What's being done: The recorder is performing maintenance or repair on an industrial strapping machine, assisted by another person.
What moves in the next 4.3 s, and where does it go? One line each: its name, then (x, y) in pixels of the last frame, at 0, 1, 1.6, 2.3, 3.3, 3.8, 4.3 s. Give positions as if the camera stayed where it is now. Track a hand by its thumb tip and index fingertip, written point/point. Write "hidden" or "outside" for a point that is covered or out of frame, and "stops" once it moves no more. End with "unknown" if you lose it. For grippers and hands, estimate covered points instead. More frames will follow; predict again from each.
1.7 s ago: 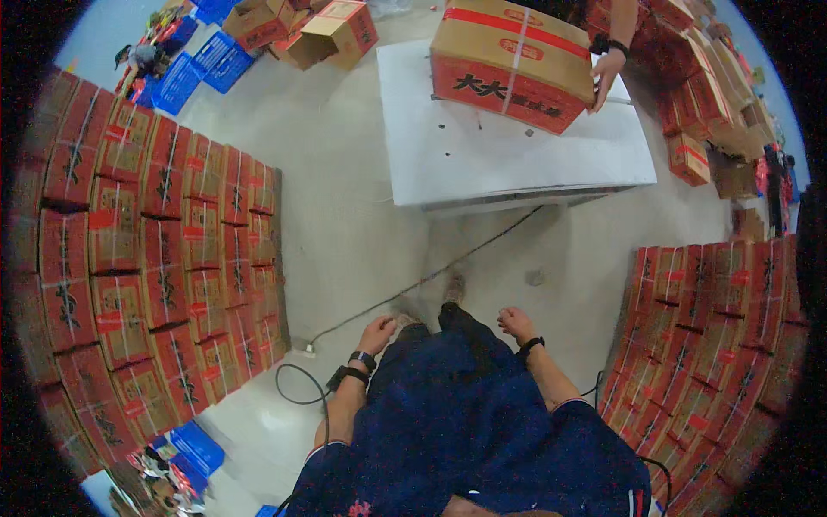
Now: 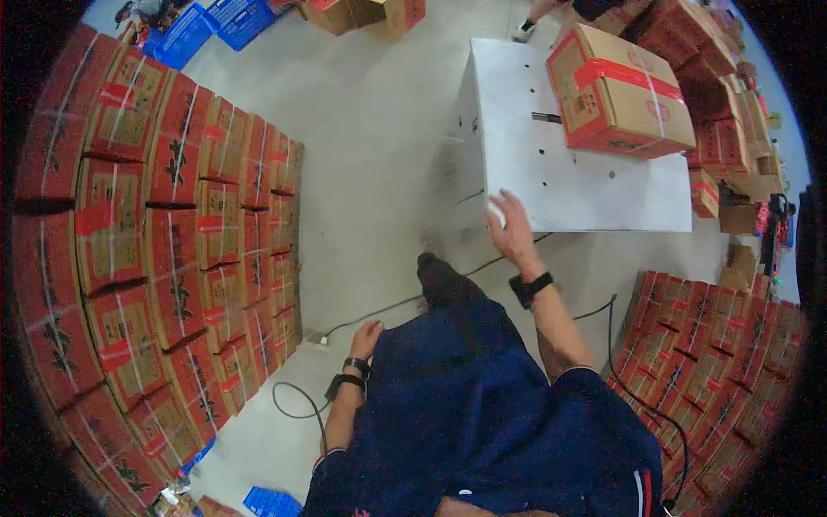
left hand: (376, 325)/(375, 321) (366, 252)/(365, 250) (323, 231)/(327, 235) (317, 207)/(320, 211) (303, 136)/(306, 142) (291, 113)/(293, 122) (304, 108)/(305, 116)
right hand: (490, 215)/(494, 197) (490, 199)/(507, 178) (487, 186)/(519, 176) (479, 188)/(514, 185) (479, 169)/(511, 181) (481, 169)/(512, 187) (475, 167)/(506, 179)

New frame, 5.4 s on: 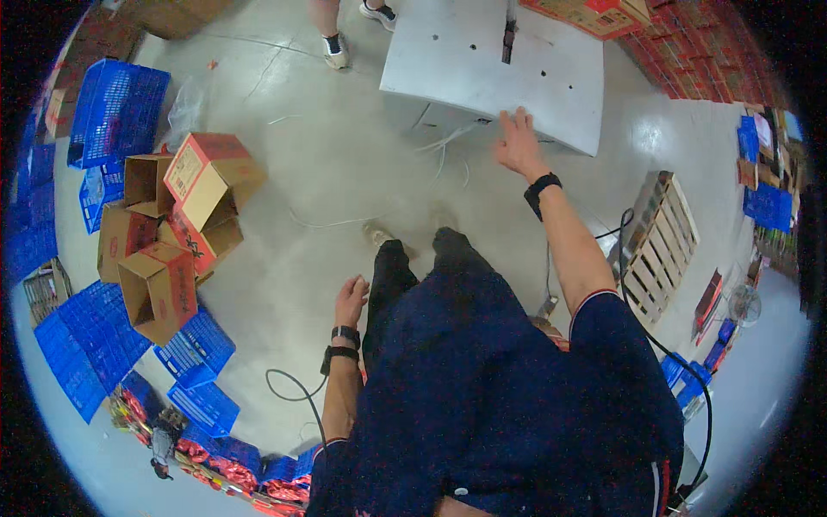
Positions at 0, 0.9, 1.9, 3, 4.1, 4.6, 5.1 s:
short white strap piece: (433, 145) (433, 145) (433, 145) (438, 142) (448, 228) (432, 318) hidden
left hand: (357, 280)/(358, 278) (368, 208)/(363, 195) (381, 120)/(414, 80) (365, 110)/(402, 70) (391, 130)/(427, 88) (394, 138)/(433, 101) (387, 131)/(422, 95)
right hand: (499, 141)/(502, 112) (488, 145)/(488, 123) (392, 217)/(389, 217) (407, 148)/(411, 152) (431, 303)/(421, 313) (436, 339)/(420, 335) (394, 282)/(393, 284)

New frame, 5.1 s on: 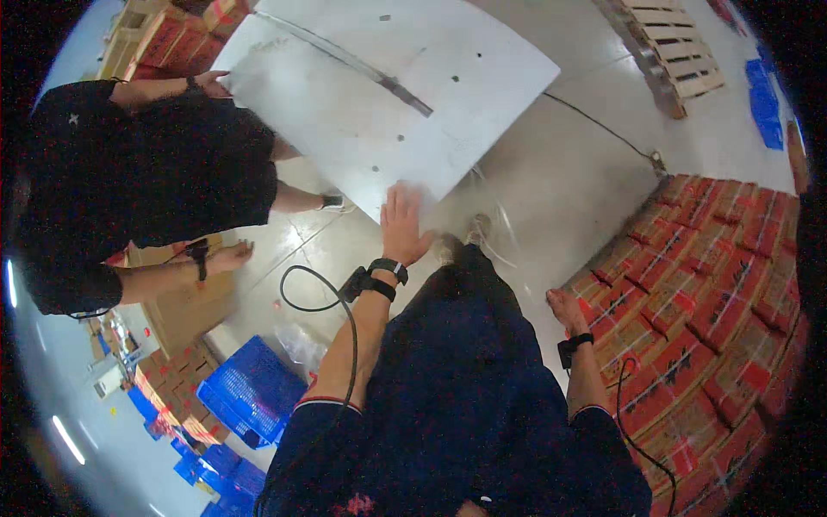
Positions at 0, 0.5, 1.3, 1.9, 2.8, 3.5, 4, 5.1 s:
white strapping machine lid: (381, 88) (383, 95) (365, 85) (375, 49) outside outside outside (514, 14)
left hand: (423, 230)/(408, 186) (376, 204)/(379, 206) (317, 157)/(331, 148) (272, 37)/(279, 27) unknown
right hand: (543, 294)/(544, 293) (430, 227)/(432, 224) (443, 212)/(438, 220) (444, 188)/(457, 147) (644, 66)/(583, 33) (612, 34)/(623, 26) (611, 29)/(621, 24) (544, 78)/(564, 54)

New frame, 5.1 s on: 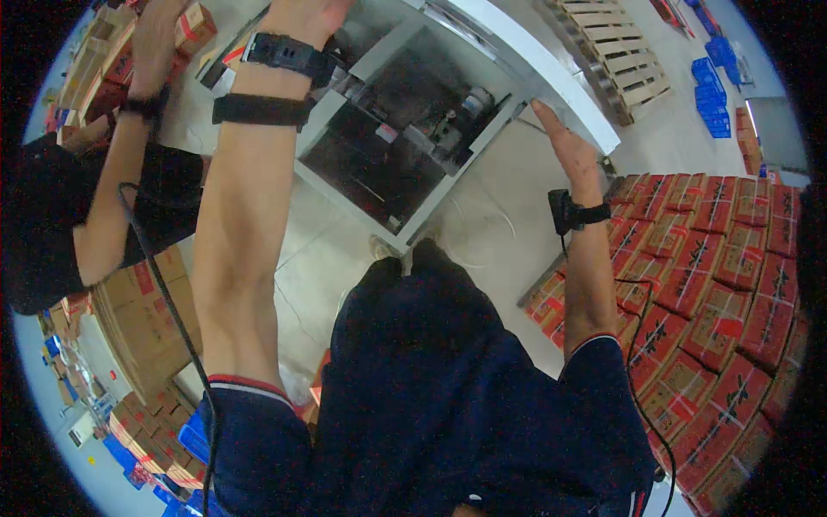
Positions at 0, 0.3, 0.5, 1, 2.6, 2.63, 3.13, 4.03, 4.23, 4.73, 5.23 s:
white strapping machine lid: (517, 52) (527, 57) (566, 82) (460, 8) stops
long looped white strapping band: (507, 217) (507, 217) (507, 217) (507, 217) (511, 214) (510, 215) (517, 223) (518, 228) (522, 227) (526, 224) (529, 217)
left hand: outside outside outside (387, 185)/(386, 175) (375, 252)/(358, 215) (376, 251)/(360, 215) (377, 251)/(364, 213) (370, 253)/(360, 216) (373, 252)/(360, 214) (380, 254)/(367, 215) (387, 251)/(375, 214)
right hand: (536, 105)/(551, 84) (535, 140)/(546, 128) (500, 202)/(501, 199) (448, 256)/(446, 254) (420, 195)/(425, 183) (420, 195)/(424, 183) (419, 200)/(424, 196) (424, 186)/(422, 185) (424, 188)/(424, 184) stops

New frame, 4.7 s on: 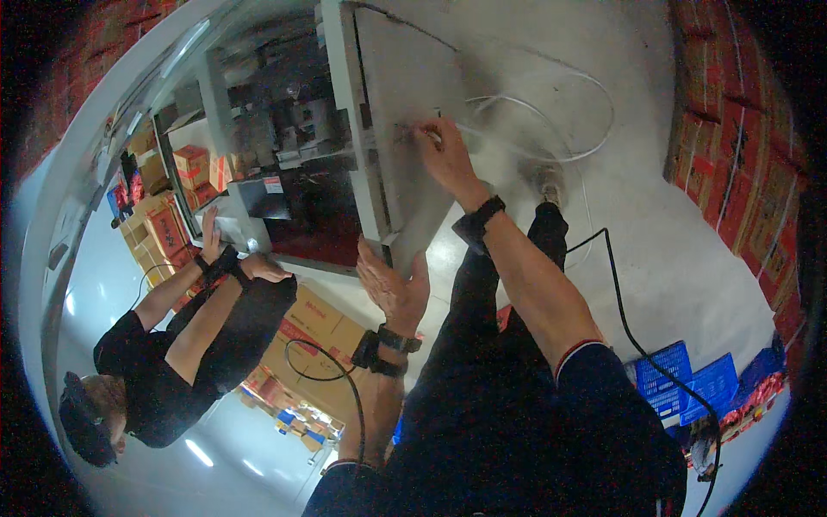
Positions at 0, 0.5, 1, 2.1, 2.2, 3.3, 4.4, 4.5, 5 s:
long looped white strapping band: (540, 111) (537, 96) (528, 99) (527, 108) (528, 107) (518, 94) (515, 85) (517, 85) (504, 86)
right hand: (415, 133)/(420, 125) (412, 130)/(420, 119) (428, 131)/(428, 123) (418, 125)/(418, 121) (419, 125)/(418, 121) (412, 135)/(413, 118) (408, 136)/(398, 124) (407, 134)/(399, 121) (411, 130)/(408, 117)

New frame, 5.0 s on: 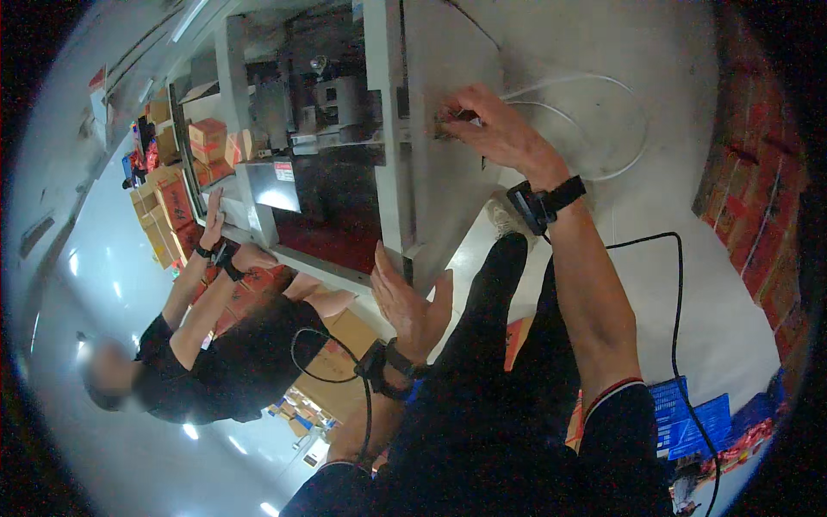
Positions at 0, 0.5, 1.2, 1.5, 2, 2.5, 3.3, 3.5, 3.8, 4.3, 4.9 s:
long looped white strapping band: (558, 93) (566, 100) (568, 114) (564, 120) (562, 118) (579, 108) (568, 98) (570, 96) (568, 97) (565, 98) (559, 109)
right hand: (448, 127)/(447, 112) (473, 128)/(474, 112) (479, 129)/(479, 116) (476, 132)/(477, 123) (478, 138)/(479, 129) (493, 128)/(492, 125) (479, 127)/(479, 129) (479, 126)/(479, 129) (479, 126)/(480, 129) (478, 128)/(475, 127) (486, 133)/(485, 130)

